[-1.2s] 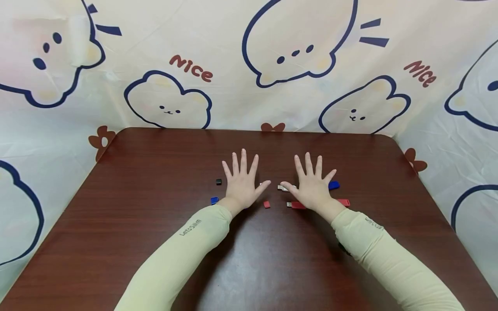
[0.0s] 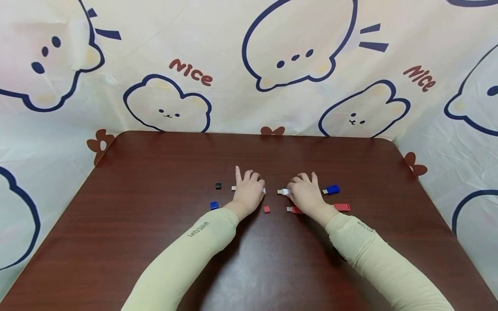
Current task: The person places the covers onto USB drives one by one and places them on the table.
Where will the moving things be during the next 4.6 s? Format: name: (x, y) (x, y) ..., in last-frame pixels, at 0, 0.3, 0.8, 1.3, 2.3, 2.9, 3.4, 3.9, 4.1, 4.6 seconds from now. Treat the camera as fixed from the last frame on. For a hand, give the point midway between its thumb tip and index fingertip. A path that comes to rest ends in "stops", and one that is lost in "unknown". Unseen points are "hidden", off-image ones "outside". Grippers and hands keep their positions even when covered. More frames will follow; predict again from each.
white USB drive: (286, 192) (285, 192) (285, 190) (282, 183) (281, 180) (280, 180) stops
white USB cap: (264, 191) (264, 191) (264, 186) (264, 180) (266, 180) (267, 179) (267, 181) stops
left hand: (258, 190) (259, 191) (260, 186) (260, 180) (262, 178) (263, 178) stops
right hand: (283, 192) (283, 194) (280, 192) (278, 183) (278, 180) (277, 180) stops

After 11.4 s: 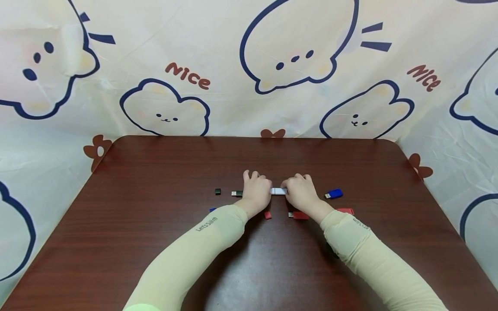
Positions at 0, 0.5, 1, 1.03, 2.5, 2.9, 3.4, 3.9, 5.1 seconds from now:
red USB drive: (299, 215) (299, 215) (299, 215) (299, 215) (298, 215) (295, 214) (293, 210) (291, 209) (289, 207)
red USB cap: (268, 215) (268, 215) (268, 215) (268, 215) hidden (270, 208) (270, 205) (272, 206) (275, 206)
left hand: (263, 192) (264, 190) (263, 201) (263, 202) (265, 212) (266, 210) (266, 206) stops
right hand: (280, 192) (280, 190) (286, 195) (286, 196) (294, 217) (292, 215) (287, 210) stops

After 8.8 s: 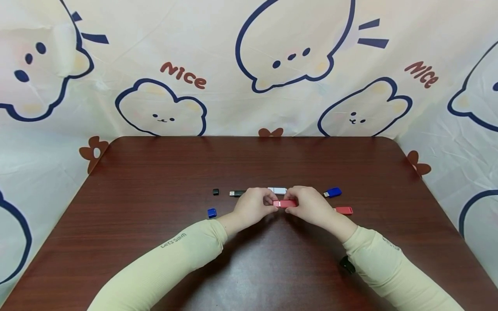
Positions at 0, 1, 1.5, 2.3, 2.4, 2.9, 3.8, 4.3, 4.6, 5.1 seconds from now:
red USB drive: (287, 204) (286, 203) (286, 204) (287, 205) (287, 206) (287, 207) (285, 209) (284, 211) stops
red USB cap: (276, 203) (276, 203) (277, 204) (278, 205) (278, 206) (276, 207) (274, 209) (274, 211) stops
left hand: (272, 206) (272, 205) (273, 207) (275, 208) (274, 209) (272, 209) (270, 210) (270, 213) stops

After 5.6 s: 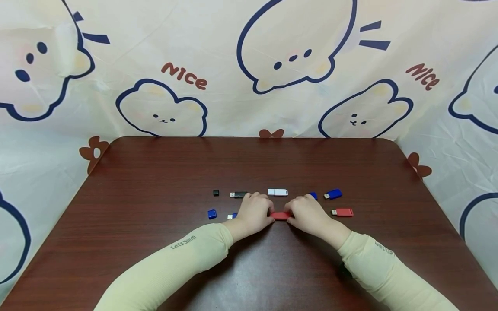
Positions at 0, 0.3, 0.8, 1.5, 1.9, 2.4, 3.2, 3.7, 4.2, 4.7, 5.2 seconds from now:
blue USB drive: (333, 194) (333, 194) (333, 194) (333, 194) (333, 194) (333, 194) (332, 193) (332, 194) (333, 197) (327, 192) (314, 193)
blue USB cap: (314, 196) (314, 196) (314, 196) (314, 196) (314, 196) (314, 196) (314, 196) (315, 194) (315, 195) (308, 189) (294, 190)
left hand: (268, 218) (268, 218) (269, 218) (268, 217) (268, 217) (276, 210) (305, 194) (309, 196) (309, 197) (304, 190) (290, 190)
right hand: (282, 218) (281, 218) (282, 218) (282, 218) (282, 218) (290, 208) (326, 191) (328, 195) (330, 200) (322, 193) (310, 192)

